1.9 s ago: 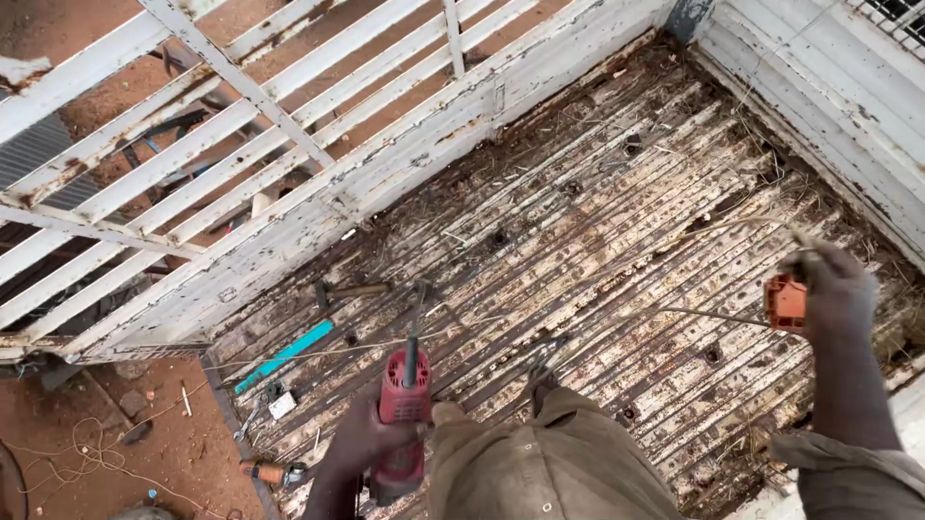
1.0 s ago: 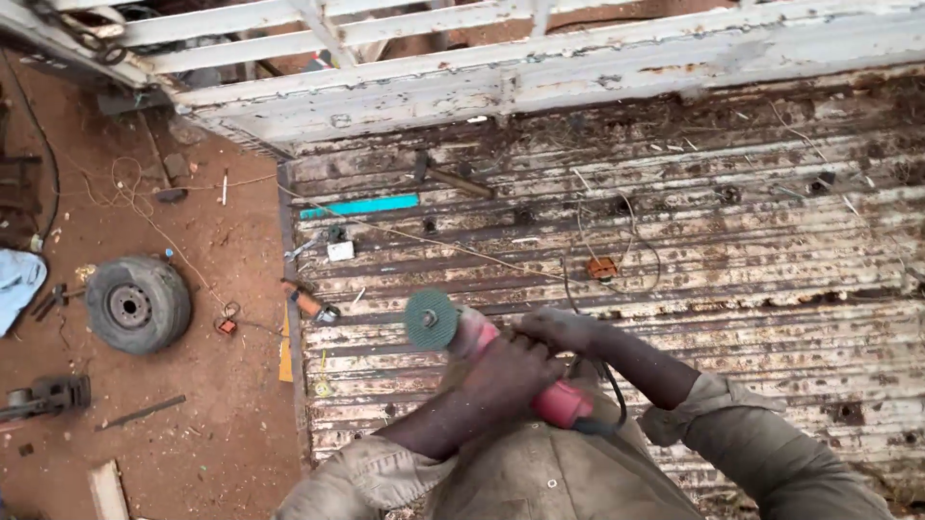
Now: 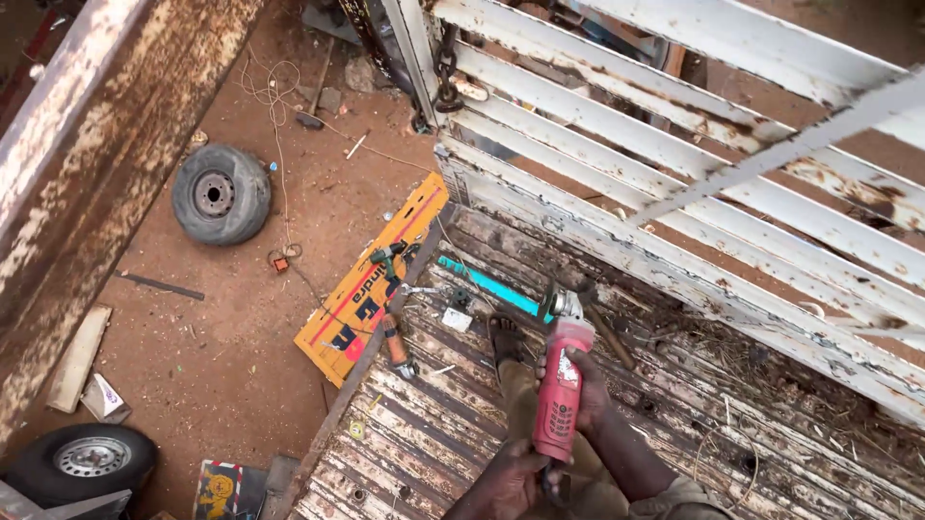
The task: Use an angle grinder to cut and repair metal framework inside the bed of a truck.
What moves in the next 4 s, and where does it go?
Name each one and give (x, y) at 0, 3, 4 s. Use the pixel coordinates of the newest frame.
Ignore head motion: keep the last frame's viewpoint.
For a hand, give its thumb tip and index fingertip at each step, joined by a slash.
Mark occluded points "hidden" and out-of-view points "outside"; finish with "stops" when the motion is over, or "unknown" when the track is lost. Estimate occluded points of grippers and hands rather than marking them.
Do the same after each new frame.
red angle grinder: (561, 378) (512, 224) (528, 224)
right hand: (572, 345)/(548, 345) (499, 225)/(514, 215) (517, 223)/(542, 223)

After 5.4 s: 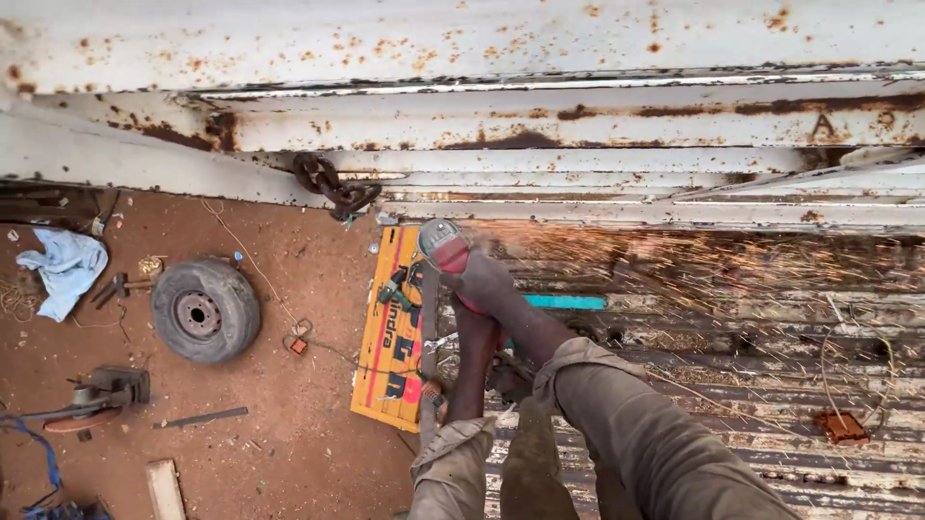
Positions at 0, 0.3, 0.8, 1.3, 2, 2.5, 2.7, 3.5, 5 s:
red angle grinder: (455, 266) (470, 266) (474, 252) (471, 258) (549, 291) (540, 290) (534, 282) (521, 285) (517, 288)
left hand: (508, 296)/(461, 278) (522, 299)/(478, 282) (524, 299)/(473, 278) (530, 302)/(470, 278) (600, 353)/(538, 312) (604, 348)/(535, 313) (595, 348)/(527, 309) (594, 337)/(523, 304) (585, 326)/(520, 308)
right hand: (442, 278)/(475, 267) (455, 277)/(477, 261) (459, 263)/(491, 238) (460, 270)/(493, 240) (537, 305)/(572, 274) (529, 305)/(562, 273) (522, 300)/(558, 269) (511, 301)/(543, 268) (505, 305)/(533, 270)

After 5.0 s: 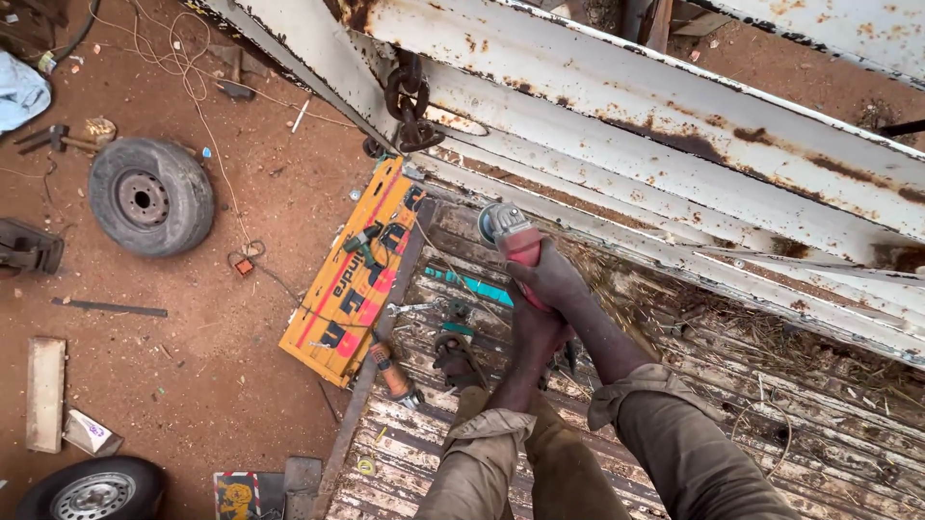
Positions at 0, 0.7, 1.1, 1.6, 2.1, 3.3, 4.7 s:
red angle grinder: (522, 254) (529, 256) (575, 334) (564, 294) (539, 269) (549, 267) (544, 262)
left hand: (581, 302)/(520, 273) (589, 313)/(527, 277) (589, 402)/(547, 340) (551, 360)/(529, 306) (550, 320)/(513, 275) (551, 312)/(528, 269) (544, 308)/(519, 262)
right hand: (507, 267)/(537, 244) (516, 270)/(548, 247) (572, 323)/(573, 315) (553, 293)/(546, 294) (540, 260)/(518, 262) (552, 255)/(530, 256) (547, 252)/(528, 252)

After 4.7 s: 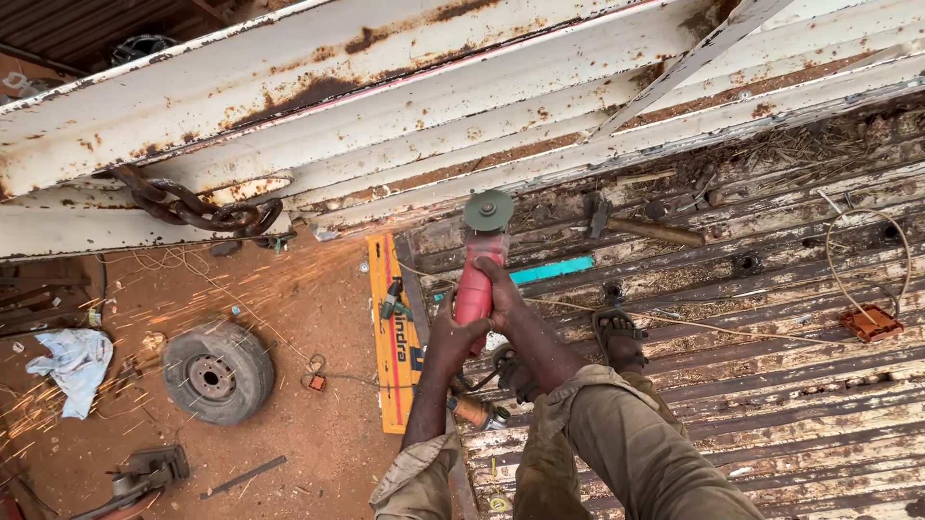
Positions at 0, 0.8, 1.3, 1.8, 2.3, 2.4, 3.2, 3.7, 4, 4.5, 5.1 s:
red angle grinder: (478, 272) (474, 273) (502, 265) (508, 261) (504, 260) (502, 262) (503, 260) (501, 258) (501, 258) (502, 255) (529, 249)
left hand: (488, 323)/(456, 286) (492, 325)/(455, 289) (514, 321)/(481, 283) (519, 317)/(484, 280) (515, 316)/(479, 279) (513, 316)/(478, 278) (514, 318)/(477, 278) (511, 317)/(472, 278) (511, 318)/(473, 278) (510, 315)/(471, 276) (540, 307)/(501, 268)
right hand: (478, 260)/(469, 265) (476, 262)/(466, 269) (500, 257)/(488, 263) (506, 253)/(493, 258) (501, 253)/(490, 257) (502, 253)/(489, 258) (502, 255)/(487, 260) (501, 253)/(488, 256) (500, 253)/(487, 257) (499, 252)/(486, 255) (527, 244)/(511, 248)

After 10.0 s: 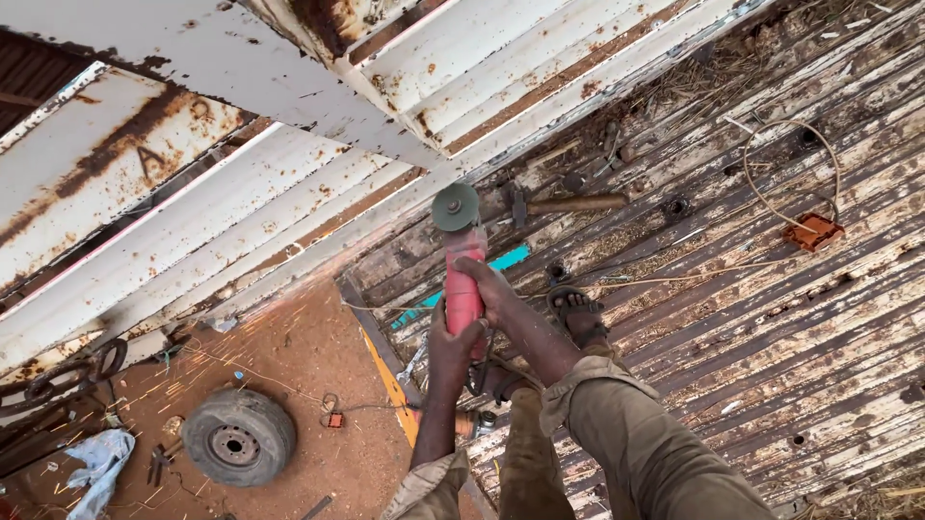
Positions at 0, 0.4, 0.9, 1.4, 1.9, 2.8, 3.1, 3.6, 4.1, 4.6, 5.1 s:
red angle grinder: (462, 267) (480, 251) (480, 254) (482, 253) (483, 247) (488, 245) (504, 238) (507, 236) (499, 239) (507, 226) (498, 235)
left hand: (481, 321)/(450, 294) (496, 308)/(456, 277) (495, 309)/(460, 279) (493, 309)/(464, 277) (497, 304)/(462, 271) (504, 302)/(467, 273) (518, 294)/(484, 262) (519, 292)/(483, 258) (514, 291)/(490, 264) (516, 282)/(489, 250) (513, 290)/(482, 259)
right hand: (459, 261)/(454, 266) (477, 244)/(470, 248) (474, 247)/(467, 252) (475, 244)/(468, 249) (479, 240)/(472, 245) (485, 239)/(478, 243) (500, 230)/(492, 233) (502, 226)/(494, 231) (496, 230)/(490, 233) (499, 218)/(491, 224) (494, 228)/(486, 231)

